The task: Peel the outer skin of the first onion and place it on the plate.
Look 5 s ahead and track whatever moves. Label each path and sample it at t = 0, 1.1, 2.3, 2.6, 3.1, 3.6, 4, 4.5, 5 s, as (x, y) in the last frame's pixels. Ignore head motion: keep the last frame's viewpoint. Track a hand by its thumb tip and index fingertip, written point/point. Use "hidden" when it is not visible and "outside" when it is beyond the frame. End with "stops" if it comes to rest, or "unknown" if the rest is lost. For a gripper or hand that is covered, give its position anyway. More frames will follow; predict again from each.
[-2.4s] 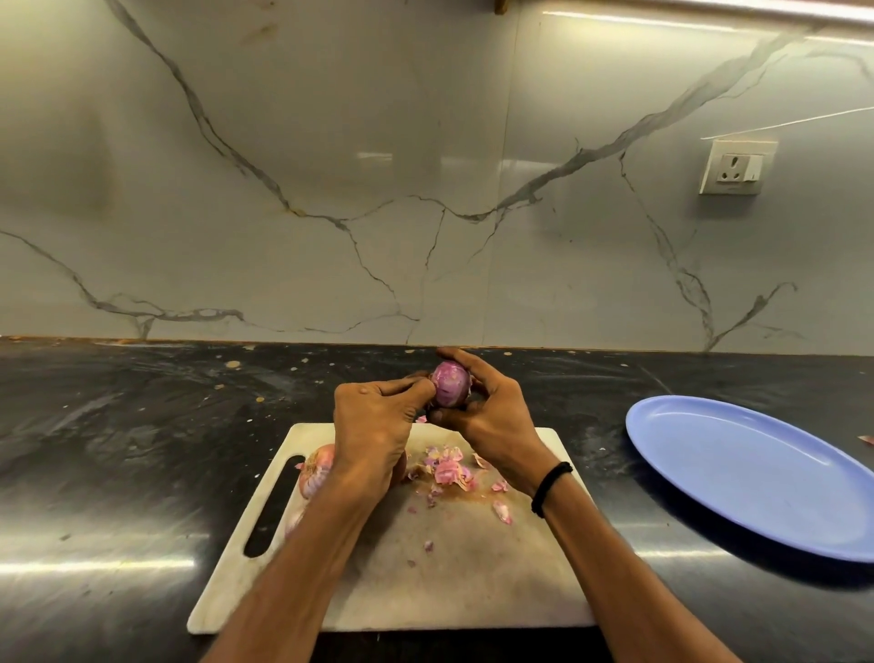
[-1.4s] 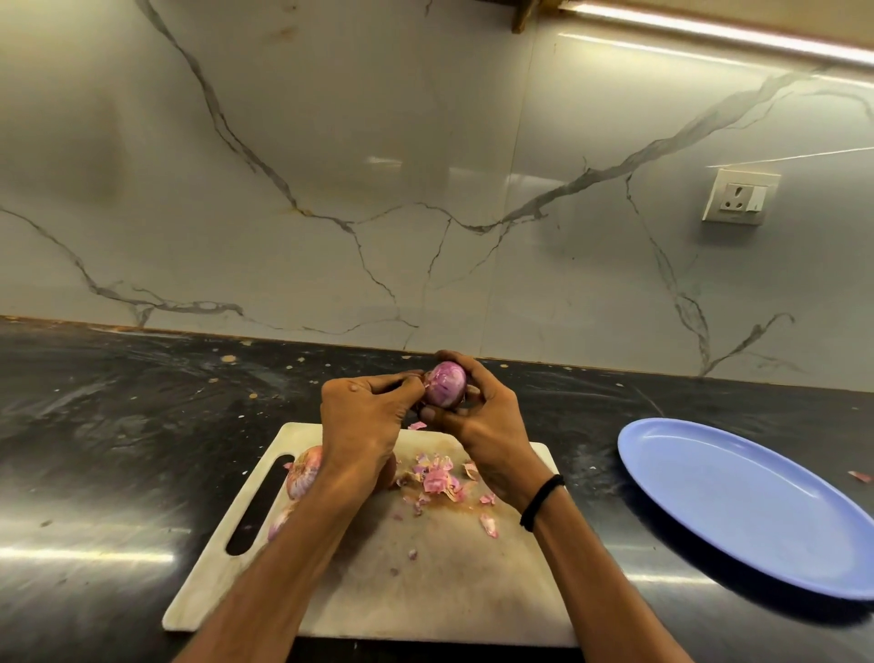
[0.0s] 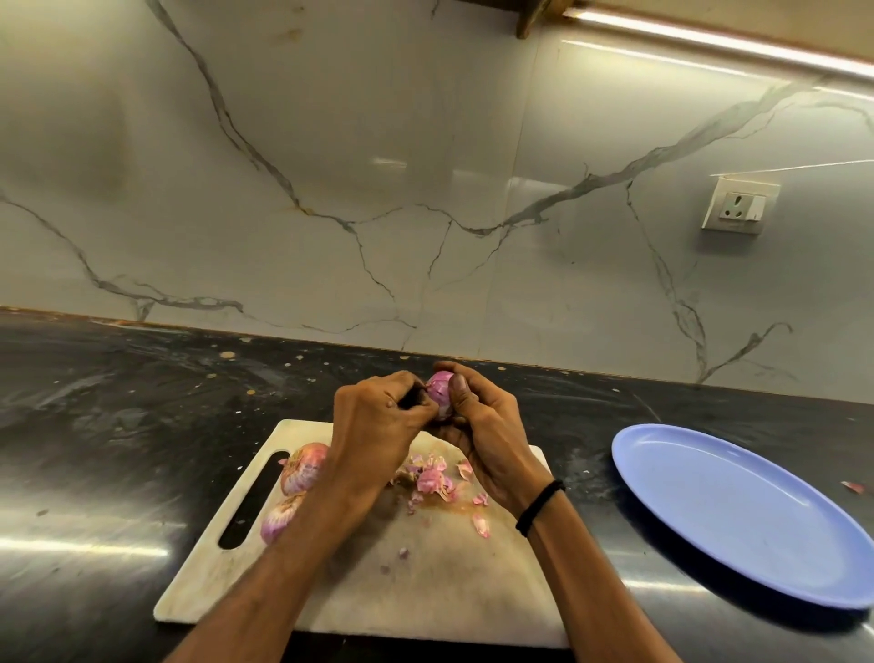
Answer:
purple onion: (441, 394) (448, 391) (441, 388) (451, 385) (440, 402) (449, 384) (447, 391) (449, 388) (469, 375)
left hand: (439, 400)/(433, 388) (438, 413)/(434, 391) (416, 374)/(413, 374) (440, 385)/(435, 358) (428, 395)/(422, 380) (410, 364)/(413, 353) (421, 384)/(420, 368) (410, 377)/(415, 365) (391, 391)/(410, 365)
right hand: (455, 379)/(436, 369) (463, 377)/(443, 371) (458, 372)/(437, 367) (469, 369)/(445, 365) (449, 385)/(435, 373) (470, 371)/(442, 363) (469, 374)/(439, 370) (469, 372)/(434, 379) (494, 363)/(452, 377)

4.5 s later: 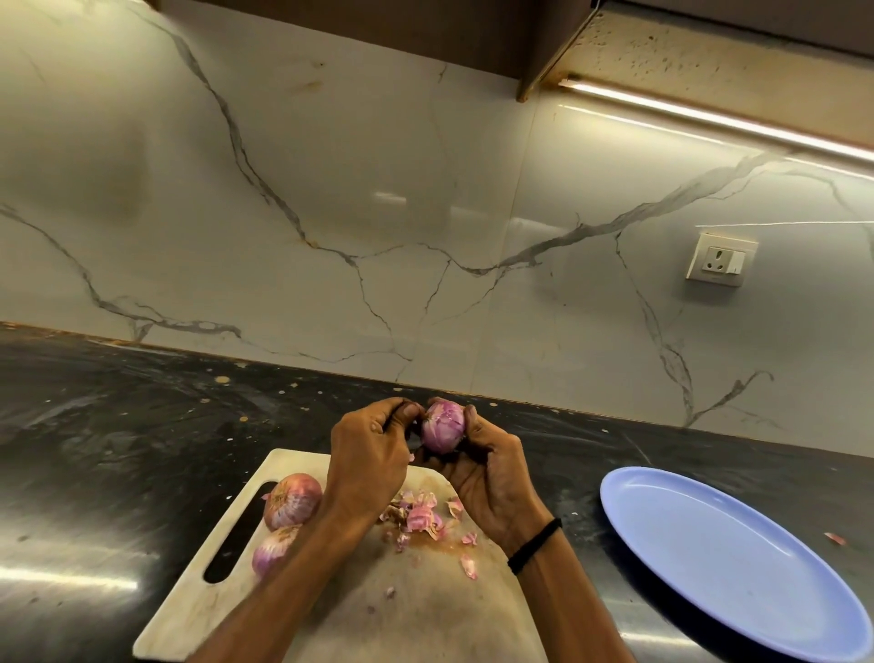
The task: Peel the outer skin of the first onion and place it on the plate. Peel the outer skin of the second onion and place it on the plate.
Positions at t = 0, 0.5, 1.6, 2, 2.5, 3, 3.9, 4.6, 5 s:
purple onion: (442, 425) (463, 413) (662, 487) (665, 535) (667, 543) stops
pinkish red onion: (273, 551) (273, 551) (273, 551) (273, 551) (273, 551) (273, 551) (281, 542) (452, 451) (436, 418)
left hand: (405, 413)/(411, 400) (385, 425)/(405, 400) (430, 476)/(448, 459) (427, 488)/(442, 469) (433, 502)/(451, 481) (409, 471)/(424, 456) (216, 480)/(233, 463) (442, 445)/(451, 416) (423, 413)/(430, 389)
right hand: (463, 410)/(429, 415) (488, 402)/(445, 413) (635, 503)/(665, 467) (669, 567)/(665, 518) (713, 575)/(695, 549) (693, 526)/(673, 507) (243, 568)/(309, 526) (449, 479)/(466, 436) (441, 438)/(449, 406)

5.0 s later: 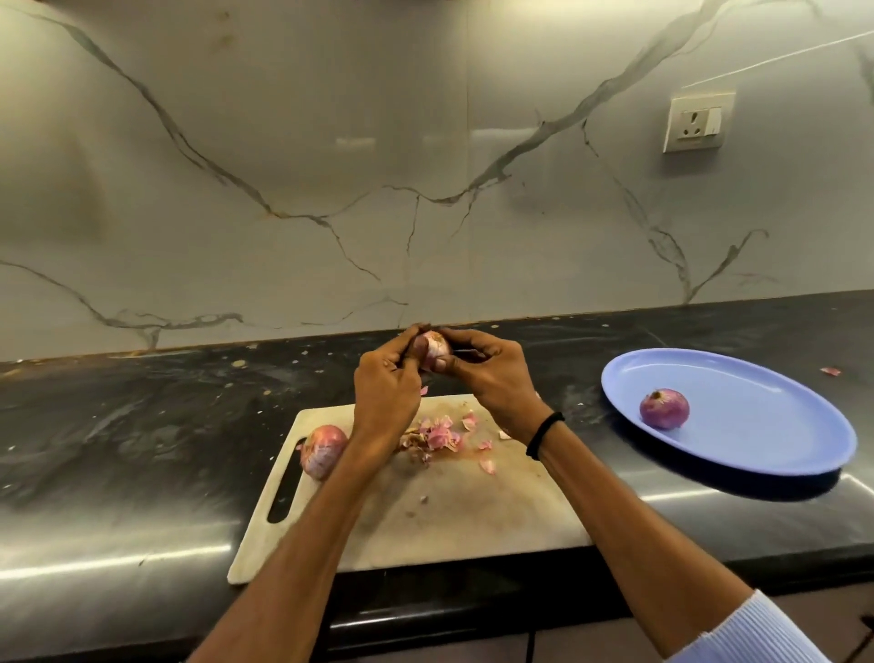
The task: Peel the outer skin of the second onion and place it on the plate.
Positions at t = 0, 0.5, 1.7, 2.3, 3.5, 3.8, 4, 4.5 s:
pinkish red onion: (432, 350) (429, 359) (414, 361) stops
left hand: (417, 348)/(420, 325) (413, 345)/(417, 339) (424, 344)/(422, 344) (403, 346)/(430, 352) (419, 353)/(413, 338) (428, 363)/(415, 345) stops
right hand: (438, 366)/(440, 336) (445, 354)/(438, 342) (449, 361)/(444, 359) (458, 357)/(444, 359) (440, 362)/(446, 334) (443, 365)/(443, 347) (446, 362)/(446, 352) (440, 366)/(446, 348)

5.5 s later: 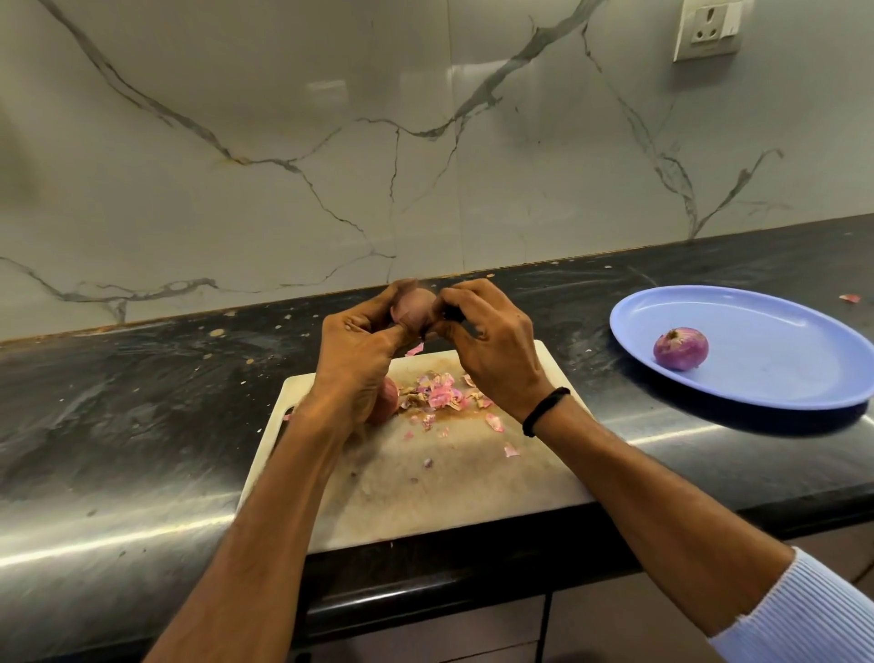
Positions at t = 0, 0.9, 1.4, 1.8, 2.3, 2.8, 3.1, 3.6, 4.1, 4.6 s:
pinkish red onion: (415, 309) (414, 313) (433, 323) (422, 317) (414, 317) (409, 314) (409, 317) stops
left hand: (421, 319)/(415, 290) (419, 313)/(412, 286) (423, 312)/(426, 295) (412, 308)/(414, 289) (387, 305)/(416, 291) (383, 286)/(408, 300) (384, 284)/(415, 308) (401, 289)/(421, 299) stops
right hand: (443, 315)/(445, 296) (440, 306)/(444, 272) (459, 300)/(453, 296) (447, 305)/(449, 302) (472, 293)/(469, 292) (424, 333)/(430, 293) (425, 331)/(429, 299) (428, 329)/(433, 306) (429, 325)/(430, 299) (436, 325)/(436, 315)

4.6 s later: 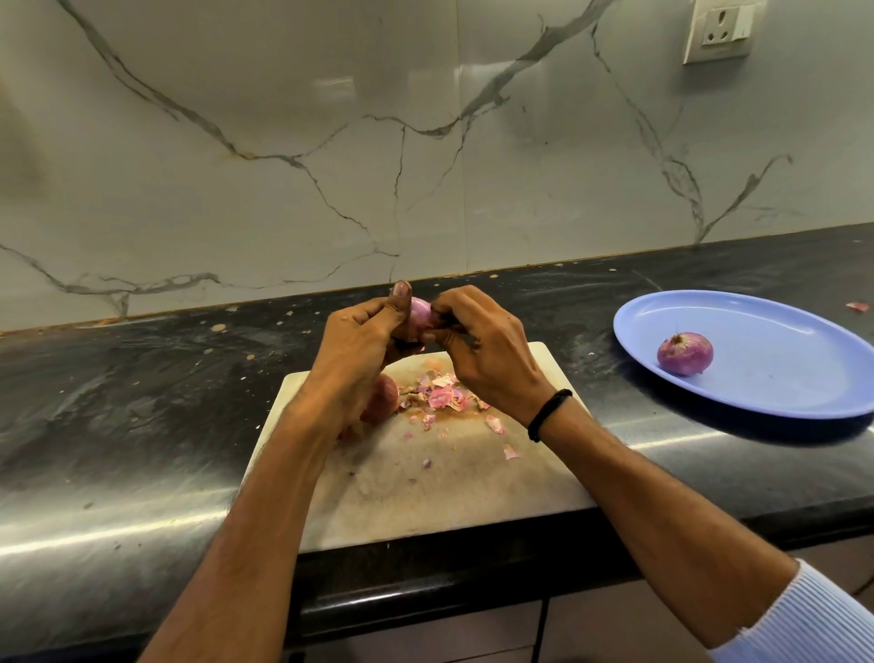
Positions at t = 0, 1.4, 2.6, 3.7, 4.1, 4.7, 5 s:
right hand: (438, 324)/(438, 314) (443, 327)/(436, 311) (433, 316)/(433, 300) (419, 336)/(430, 301) (427, 328)/(436, 300) (433, 326)/(433, 290) (436, 322)/(436, 304)

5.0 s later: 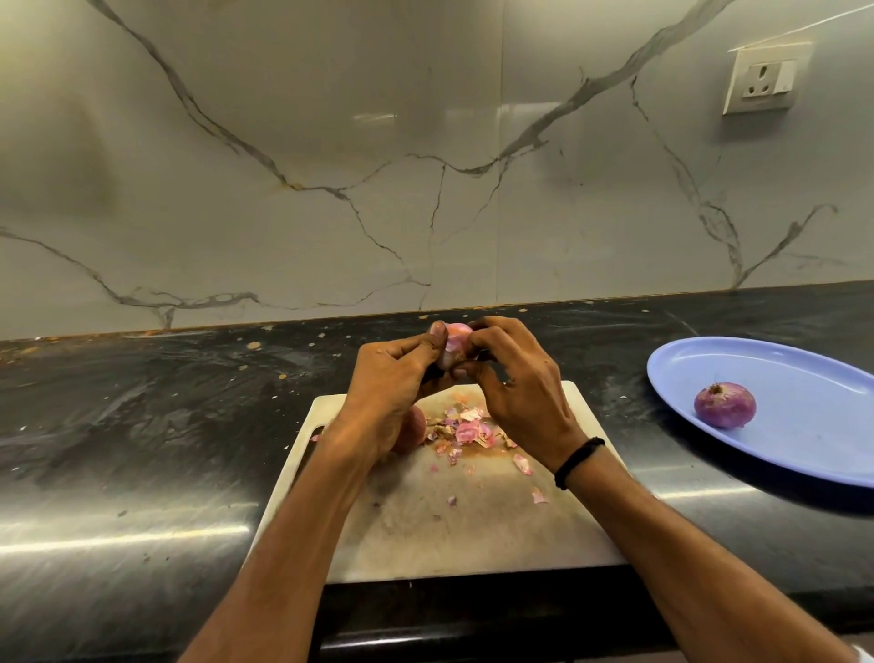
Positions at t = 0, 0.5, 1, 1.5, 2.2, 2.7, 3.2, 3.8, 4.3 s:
right hand: (470, 357)/(470, 339) (477, 355)/(476, 325) (482, 349)/(477, 336) (503, 344)/(488, 335) (472, 355)/(472, 328) (470, 356)/(466, 337) (473, 353)/(469, 329) (479, 345)/(475, 324) (493, 352)/(476, 343)

